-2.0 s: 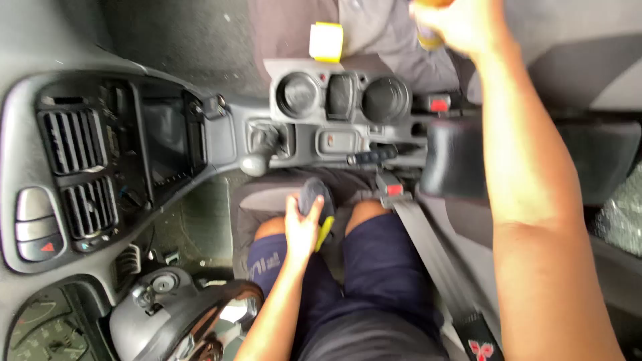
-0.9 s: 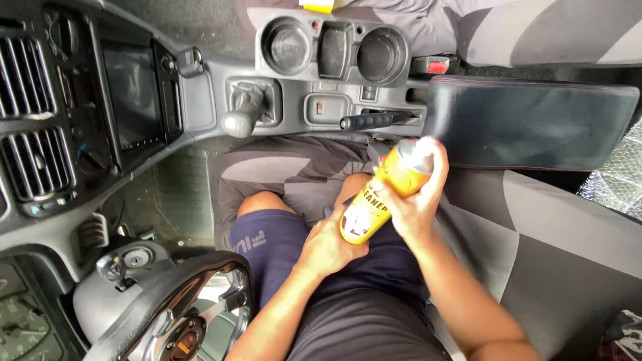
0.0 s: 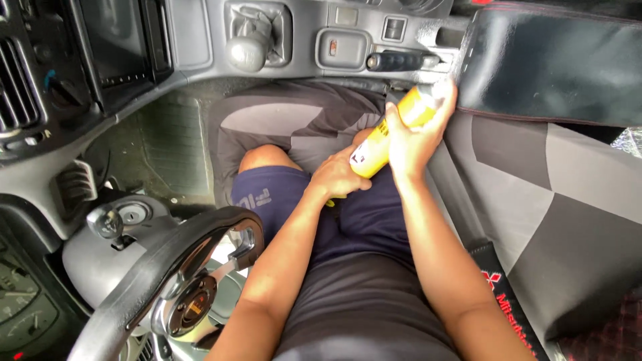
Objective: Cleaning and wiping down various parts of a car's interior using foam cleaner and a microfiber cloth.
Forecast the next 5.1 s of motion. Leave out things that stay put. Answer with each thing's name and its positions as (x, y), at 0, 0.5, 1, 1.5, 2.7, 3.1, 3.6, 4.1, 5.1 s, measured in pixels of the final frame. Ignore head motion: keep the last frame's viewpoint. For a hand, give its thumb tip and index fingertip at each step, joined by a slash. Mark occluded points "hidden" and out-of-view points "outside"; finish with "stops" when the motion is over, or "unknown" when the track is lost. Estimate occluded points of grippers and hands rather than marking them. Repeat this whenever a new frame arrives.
yellow foam cleaner spray can: (395, 130) (394, 125) (364, 142) (370, 146) (347, 135) (383, 127) (367, 149) (376, 116) (414, 107)
grey and yellow microfiber cloth: (330, 203) (331, 208) (331, 214) (337, 218) (327, 212) (341, 212) (328, 215) (342, 165) (247, 11)
left hand: (368, 186)/(362, 156) (371, 184)/(368, 136) (355, 197)/(334, 176) (362, 203)/(338, 182) (359, 189)/(332, 160) (378, 188)/(349, 164) (355, 203)/(328, 160) (386, 172)/(335, 108) (331, 52)/(316, 14)
right hand: (390, 105)/(451, 78) (395, 97)/(452, 74) (354, 116)/(396, 84) (364, 119)/(406, 91) (324, 109)/(355, 67) (372, 98)/(421, 61) (342, 121)/(378, 84) (325, 104)/outside (433, 94)/outside

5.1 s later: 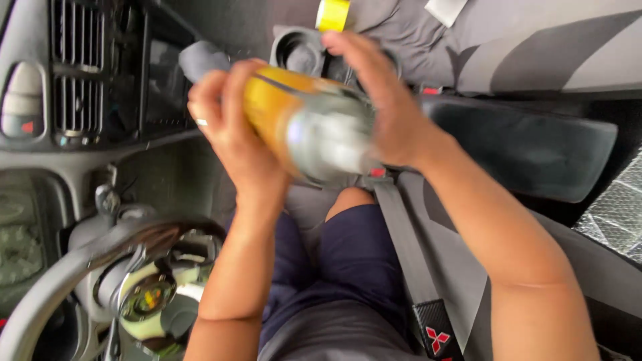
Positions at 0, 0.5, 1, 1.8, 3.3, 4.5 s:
yellow foam cleaner spray can: (299, 122) (377, 52) (414, 19) (401, 21) stops
grey and yellow microfiber cloth: (204, 62) (296, 116) (310, 162) (313, 137) (365, 121) (356, 128)
left hand: (260, 91)/(239, 66) (306, 121)/(278, 80) (303, 163)/(297, 159) (296, 138)/(303, 130) (355, 138)/(365, 131) (384, 139)/(383, 131)

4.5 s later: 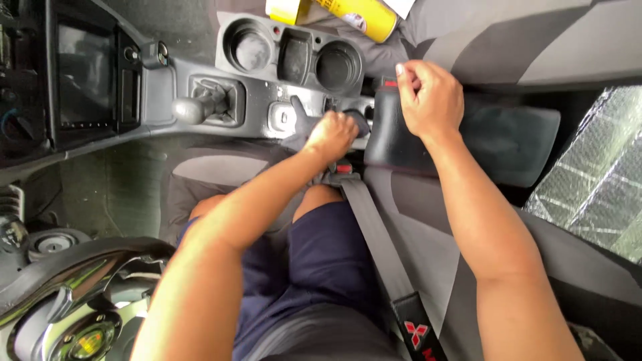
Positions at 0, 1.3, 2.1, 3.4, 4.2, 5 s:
grey and yellow microfiber cloth: (319, 127) (323, 127) (280, 115) (283, 157) (308, 108) (295, 112)
left hand: (348, 137)/(346, 130) (337, 140)/(340, 129) (286, 124)/(286, 135) (268, 155)/(278, 140) (307, 115)/(307, 94) (331, 122)/(333, 100)

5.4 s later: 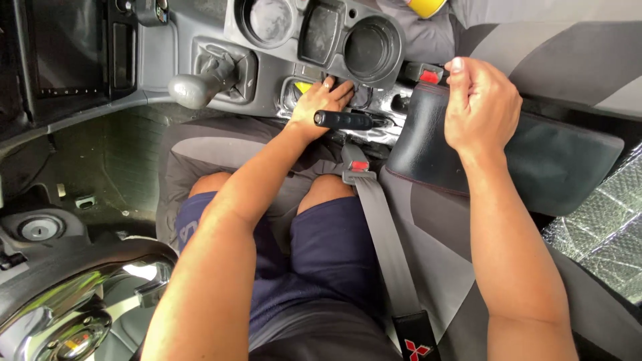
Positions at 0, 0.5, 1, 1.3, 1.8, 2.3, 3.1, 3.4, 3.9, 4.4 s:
grey and yellow microfiber cloth: (306, 91) (346, 98) (361, 98) (319, 94) (293, 92) (291, 98) (326, 101) (311, 88) (337, 116) (304, 102)
left hand: (342, 110)/(351, 92) (361, 115)/(384, 100) (364, 122)/(390, 104) (330, 116)/(344, 92) (299, 109)/(291, 90) (295, 119)/(291, 98) (325, 135)/(333, 113) (308, 118)/(301, 91) (330, 149)/(340, 123) (315, 128)/(312, 121)

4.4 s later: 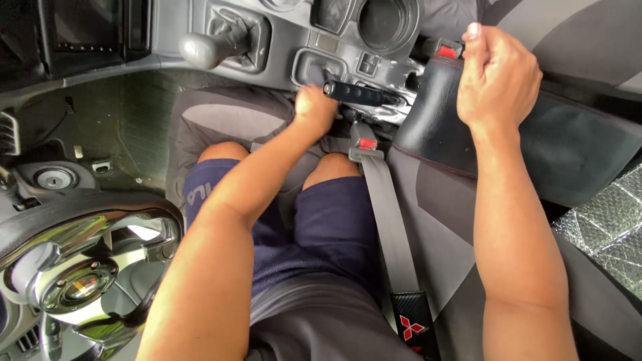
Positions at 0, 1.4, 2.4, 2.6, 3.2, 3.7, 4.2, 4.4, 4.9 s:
grey and yellow microfiber cloth: (317, 78) (285, 34) (351, 63) (303, 50) (311, 34) (332, 52) (325, 72) (313, 57) (342, 71)
left hand: (327, 106)/(324, 98) (285, 48)/(281, 48) (343, 42)/(345, 50) (273, 26)/(272, 30) (344, 38)/(339, 39) (372, 58)/(371, 57) (318, 57)/(319, 57) (283, 28)/(287, 22) (325, 54)/(322, 59)

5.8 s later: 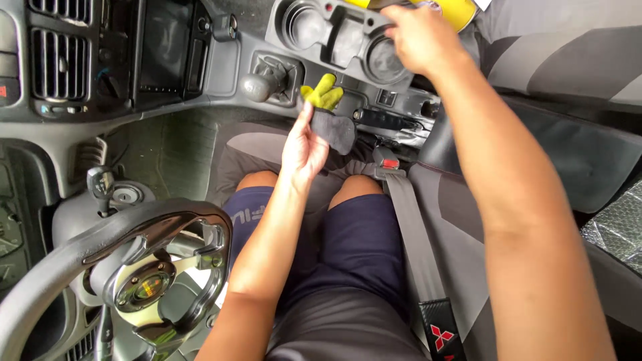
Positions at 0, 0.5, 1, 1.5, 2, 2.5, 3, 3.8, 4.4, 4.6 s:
grey and yellow microfiber cloth: (329, 113) (337, 20) (347, 28) (377, 1) (395, 100) (368, 112) (413, 112) (418, 66) (412, 54) (401, 121)
grey plastic cup holder tray: (343, 40) (425, 76) (414, 103) (434, 104) (430, 111) (436, 110) (441, 114) (455, 124) (470, 124) (457, 124)
left hand: (298, 105)/(317, 91) (361, 43)/(368, 24) (383, 83)/(371, 58) (422, 33)/outside (394, 147)/(409, 125) (372, 170)/(375, 162) (432, 145)/(430, 122) (406, 89)/(402, 53) (405, 59)/(402, 16) (398, 148)/(395, 111)
right hand: (392, 33)/(384, 16) (466, 82)/(454, 62) (454, 147)/(445, 134) (469, 142)/(457, 136) (456, 141)/(448, 127) (449, 136)/(449, 113) (445, 137)/(445, 112) (432, 143)/(434, 126) (431, 146)/(431, 120) (433, 146)/(432, 121)

